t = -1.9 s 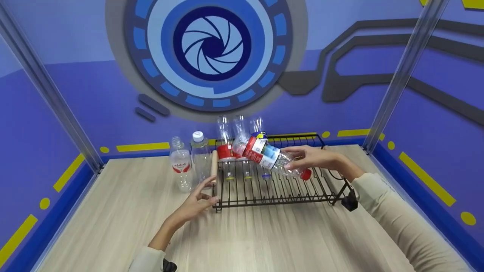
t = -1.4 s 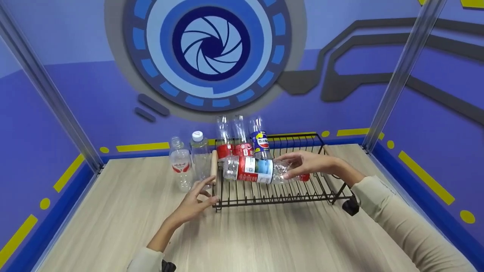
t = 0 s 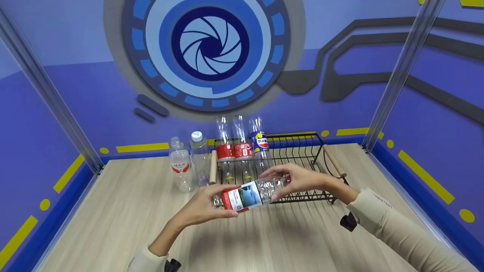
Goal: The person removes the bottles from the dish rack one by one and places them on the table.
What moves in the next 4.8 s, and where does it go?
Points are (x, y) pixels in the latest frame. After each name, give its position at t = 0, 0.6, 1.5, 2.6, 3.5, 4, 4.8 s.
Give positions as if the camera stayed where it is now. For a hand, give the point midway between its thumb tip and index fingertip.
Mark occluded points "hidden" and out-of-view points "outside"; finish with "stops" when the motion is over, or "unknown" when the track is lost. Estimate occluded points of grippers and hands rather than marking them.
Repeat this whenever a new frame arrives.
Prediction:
red-capped water bottle: (250, 195) (237, 185) (187, 163) (149, 167) (162, 169) stops
left hand: (241, 201) (226, 196) (184, 182) (157, 181) (168, 182) (159, 184) (194, 188)
right hand: (269, 191) (310, 162) (339, 167) stops

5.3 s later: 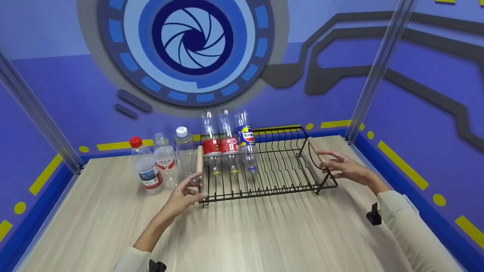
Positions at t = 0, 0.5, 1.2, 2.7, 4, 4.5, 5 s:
blue-label Pepsi bottle: (247, 141) (247, 141) (247, 141) (251, 137) (259, 165) (258, 175) (250, 191)
left hand: (208, 186) (207, 186) (207, 186) (208, 186) (206, 185) (196, 180) (216, 190)
right hand: (324, 160) (322, 160) (284, 143) (257, 144) (273, 167) (275, 176) (268, 187)

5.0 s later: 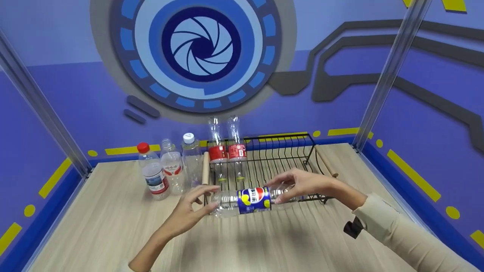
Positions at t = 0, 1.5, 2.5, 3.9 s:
blue-label Pepsi bottle: (256, 199) (234, 202) (148, 176) (132, 176)
left hand: (222, 198) (221, 212) (152, 191) (140, 188)
right hand: (274, 196) (293, 175) (330, 166) (331, 165)

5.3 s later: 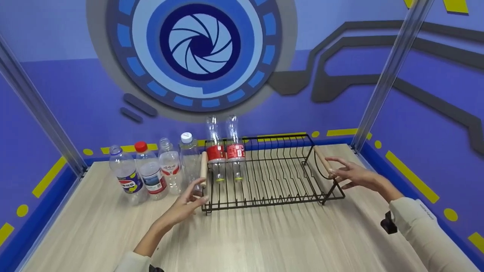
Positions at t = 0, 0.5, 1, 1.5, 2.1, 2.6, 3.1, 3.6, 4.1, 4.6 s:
red-label cola bottle with white lettering: (235, 150) (235, 150) (235, 150) (235, 150) (234, 148) (241, 144) (255, 146) (265, 168) (270, 192) (270, 199)
right hand: (330, 166) (313, 153) (276, 150) (251, 151) (237, 159) (246, 152) (263, 151) (276, 173) (281, 194) (281, 200)

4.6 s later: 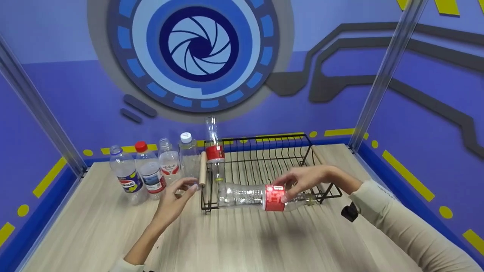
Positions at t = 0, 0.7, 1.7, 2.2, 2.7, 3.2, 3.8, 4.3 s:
red-label cola bottle with white lettering: (268, 197) (254, 204) (237, 204) (211, 186) (178, 183) (141, 169) (83, 171) (97, 181)
left hand: (202, 187) (227, 204) (220, 211) (197, 203) (173, 196) (141, 189) (103, 188) (111, 196)
right hand: (279, 198) (267, 204) (286, 180) (316, 167) (328, 164) stops

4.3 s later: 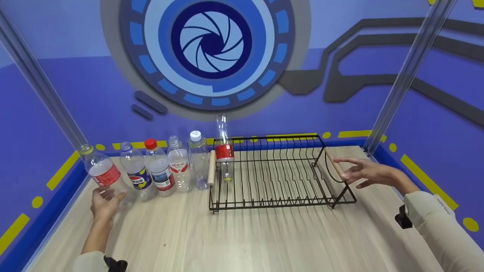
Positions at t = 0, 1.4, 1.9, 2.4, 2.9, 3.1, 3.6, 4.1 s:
left hand: (120, 192) (142, 207) (188, 193) (213, 185) (217, 187) stops
right hand: (341, 171) (340, 171) (340, 171) (340, 170) (334, 167) (330, 165) (304, 165) (269, 158)

